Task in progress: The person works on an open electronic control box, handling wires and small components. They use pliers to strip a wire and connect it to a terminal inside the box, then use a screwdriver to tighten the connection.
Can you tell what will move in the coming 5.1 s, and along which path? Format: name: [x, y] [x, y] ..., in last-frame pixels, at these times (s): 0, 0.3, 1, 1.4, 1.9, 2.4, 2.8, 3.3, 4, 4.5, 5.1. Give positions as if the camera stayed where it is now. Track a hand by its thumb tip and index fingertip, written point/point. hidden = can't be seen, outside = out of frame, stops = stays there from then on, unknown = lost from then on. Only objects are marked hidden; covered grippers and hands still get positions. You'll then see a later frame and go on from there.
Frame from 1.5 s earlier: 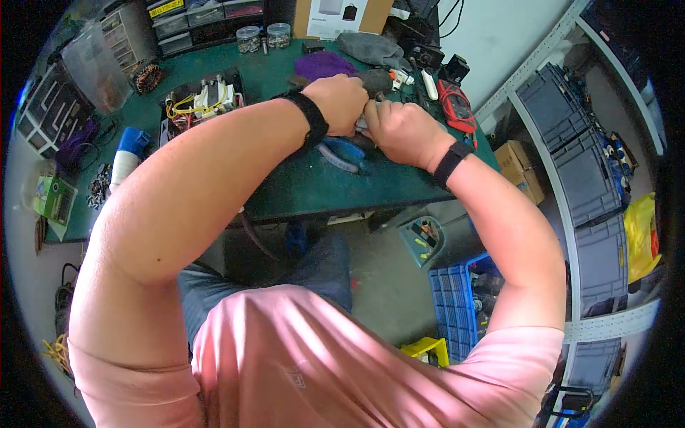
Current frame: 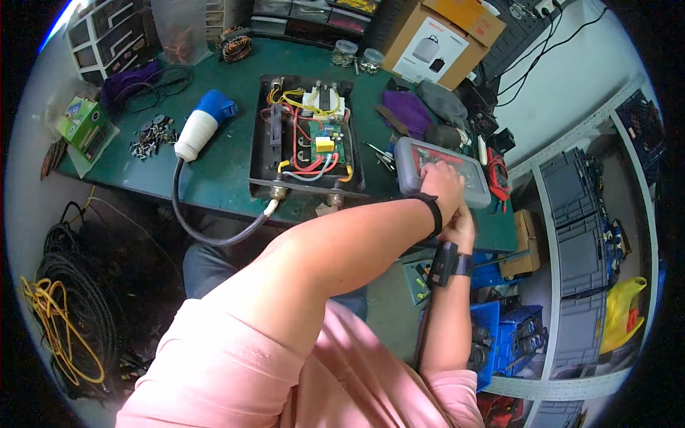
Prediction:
gray socket set case with clear lid: [442, 172] [438, 168] [437, 167] [435, 151] [439, 165] [441, 162] [441, 153] [428, 148] [441, 150] stops
red holder strip of bronze bits: hidden hidden [410, 161] [410, 161] [410, 161] [410, 161] [410, 161] [410, 161] [407, 168] [430, 145] [415, 185]
left hand: [447, 198]/[448, 180] [446, 198]/[446, 180] [453, 116]/[453, 107] [405, 80]/[405, 74] [399, 87]/[395, 67] [416, 169]/[425, 155] [405, 107]/[412, 101] [383, 109]/[387, 111] [417, 87]/[416, 76] [404, 164]/[405, 139] [410, 194]/[412, 178]
right hand: [457, 192]/[449, 189] [459, 190]/[451, 192] [462, 186]/[461, 183] [442, 178]/[443, 168] [421, 151]/[420, 150] [470, 161]/[466, 154] [467, 178]/[466, 168] [440, 168]/[437, 164] [407, 152]/[409, 150] [432, 139]/[432, 151] [432, 184]/[434, 179]

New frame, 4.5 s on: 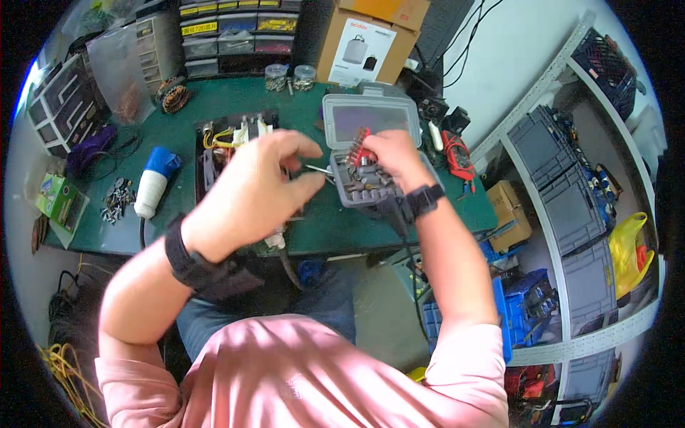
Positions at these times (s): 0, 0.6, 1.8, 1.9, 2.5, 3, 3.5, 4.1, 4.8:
red holder strip of bronze bits: [359, 148] [333, 197] [323, 213] [323, 211] [324, 214] [329, 220] [329, 231] [312, 244] [280, 250]
blue-handled needle-nose pliers: [367, 210] [367, 210] [367, 210] [367, 210] [367, 210] [367, 210] [367, 210] [367, 210] [348, 204]
small bronze screwdriver bit: hidden hidden hidden hidden hidden hidden hidden [335, 239] [304, 245]
left hand: [313, 180]/[312, 155] [339, 205]/[340, 188] [337, 215]/[336, 204] [338, 217]/[335, 211] [335, 221]/[332, 217] [341, 228]/[334, 232] [341, 238]/[335, 241] [325, 254]/[322, 256] [295, 256]/[298, 252]
right hand: [363, 140]/[367, 152] [355, 190]/[358, 184] [350, 215]/[348, 207] [350, 213]/[347, 204] [350, 209]/[338, 209] [348, 222]/[346, 220] [348, 230]/[349, 232] [357, 232]/[355, 220] [349, 214]/[358, 210]

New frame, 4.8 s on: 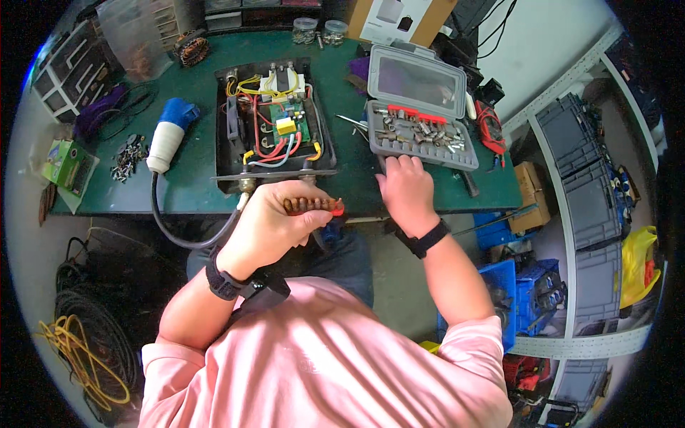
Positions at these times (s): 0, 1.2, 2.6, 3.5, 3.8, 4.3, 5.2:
red holder strip of bronze bits: [314, 205] [302, 190] [312, 199] [313, 206] [315, 203] [318, 215] [317, 206]
blue-handled needle-nose pliers: [382, 164] [440, 188] [390, 214] [379, 235] [372, 235] [390, 235] [370, 236]
small bronze screwdriver bit: [339, 202] [325, 183] [341, 199] [339, 205] [337, 197] [345, 219] [338, 200]
left hand: [329, 214]/[332, 209] [322, 198]/[318, 201] [333, 207]/[336, 205] [336, 213]/[335, 221] [337, 206]/[335, 216] [340, 229]/[336, 233] [340, 217]/[335, 228]
right hand: [383, 175]/[392, 171] [422, 206]/[422, 207] [399, 238]/[406, 223] [374, 254]/[387, 240] [365, 255]/[376, 243] [395, 254]/[407, 240] [362, 247]/[374, 236]

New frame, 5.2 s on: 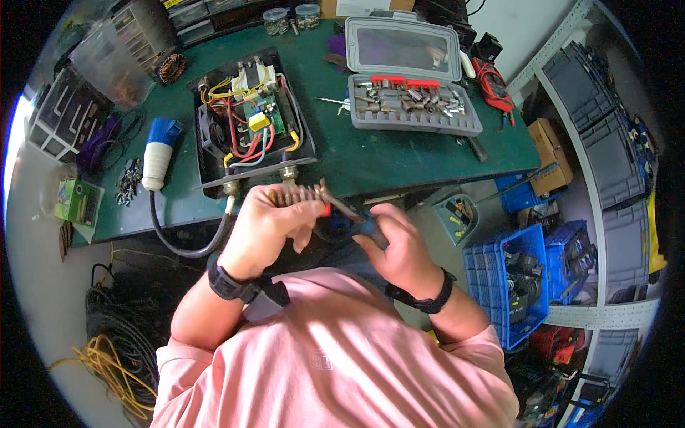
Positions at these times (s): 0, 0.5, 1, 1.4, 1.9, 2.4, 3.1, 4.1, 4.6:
red holder strip of bronze bits: [300, 198] [335, 164] [392, 84] [389, 89] [386, 96] stops
blue-handled needle-nose pliers: [362, 221] [430, 206] [455, 216] [444, 209] [406, 193] [385, 150] [336, 149] stops
small bronze screwdriver bit: [322, 188] [414, 160] [441, 178] [416, 175] [367, 174] [285, 213] [260, 191] [246, 123] [247, 124]
left hand: [323, 207]/[320, 219] [353, 170]/[360, 169] [389, 89]/[384, 83] [412, 98]/[400, 91] [368, 161]/[371, 167] [283, 216]/[287, 218] [258, 203]/[251, 191] [178, 228]/[173, 223] [180, 225]/[175, 220]
right hand: [357, 233]/[370, 220] [414, 225]/[422, 219] [438, 232]/[442, 227] [425, 228]/[431, 215] [401, 217]/[416, 203] [390, 169]/[405, 162] [261, 201]/[264, 192] [248, 119]/[253, 111] [247, 121]/[254, 113]

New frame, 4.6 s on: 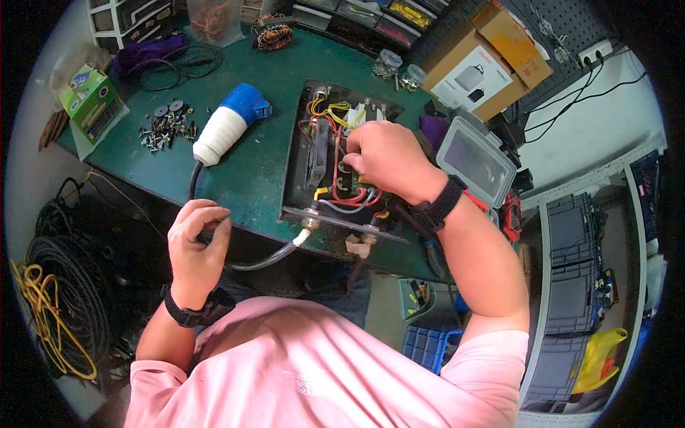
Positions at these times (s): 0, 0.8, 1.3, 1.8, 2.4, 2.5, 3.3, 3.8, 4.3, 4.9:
blue-handled needle-nose pliers: [430, 245] [430, 245] [435, 241] [429, 243] [430, 243] [423, 231] [407, 172] [393, 168] stops
left hand: [225, 222]/[223, 215] [233, 227]/[232, 217] [249, 232]/[250, 219] [324, 287]/[328, 277] [439, 254]/[438, 258] [430, 236]/[433, 239] [415, 167]/[419, 179] [403, 163]/[407, 171] [420, 223]/[421, 208] [287, 169]/[277, 156]
right hand: [349, 160]/[358, 157] [348, 163]/[354, 151] [435, 255]/[446, 239] [427, 263]/[445, 245] [412, 279]/[443, 235] [408, 268]/[436, 216] [415, 199]/[429, 163] [405, 193]/[417, 163] [410, 195]/[418, 169] [415, 182]/[412, 163]

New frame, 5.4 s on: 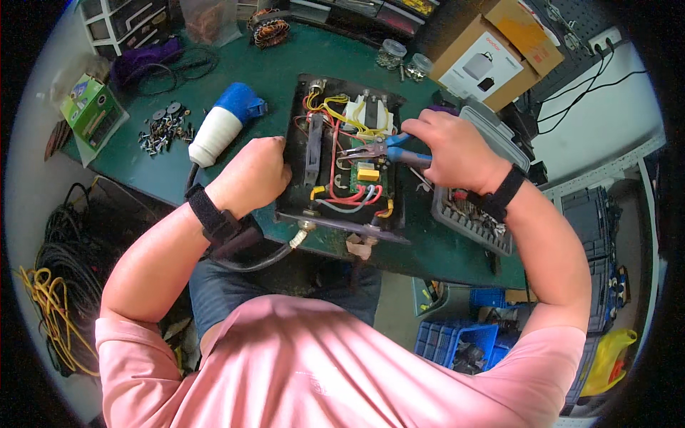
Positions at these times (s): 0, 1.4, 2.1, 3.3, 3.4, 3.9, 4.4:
blue-handled needle-nose pliers: [391, 149] [385, 138] [483, 237] [436, 193] [435, 179] [399, 162] [393, 161]
small bronze screwdriver bit: hidden [339, 164] [342, 156] [337, 127] [324, 124] hidden hidden
left hand: [280, 170]/[281, 156] [305, 140]/[309, 118] [331, 153]/[335, 148] [328, 129]/[336, 114] [309, 135]/[310, 122] [274, 156]/[266, 151] [290, 161]/[264, 176]
right hand: [428, 159]/[411, 132] [421, 138]/[402, 112] [485, 258]/[496, 230] [441, 231]/[434, 204] [449, 211]/[446, 186] [430, 170]/[436, 158] [424, 177]/[426, 155]

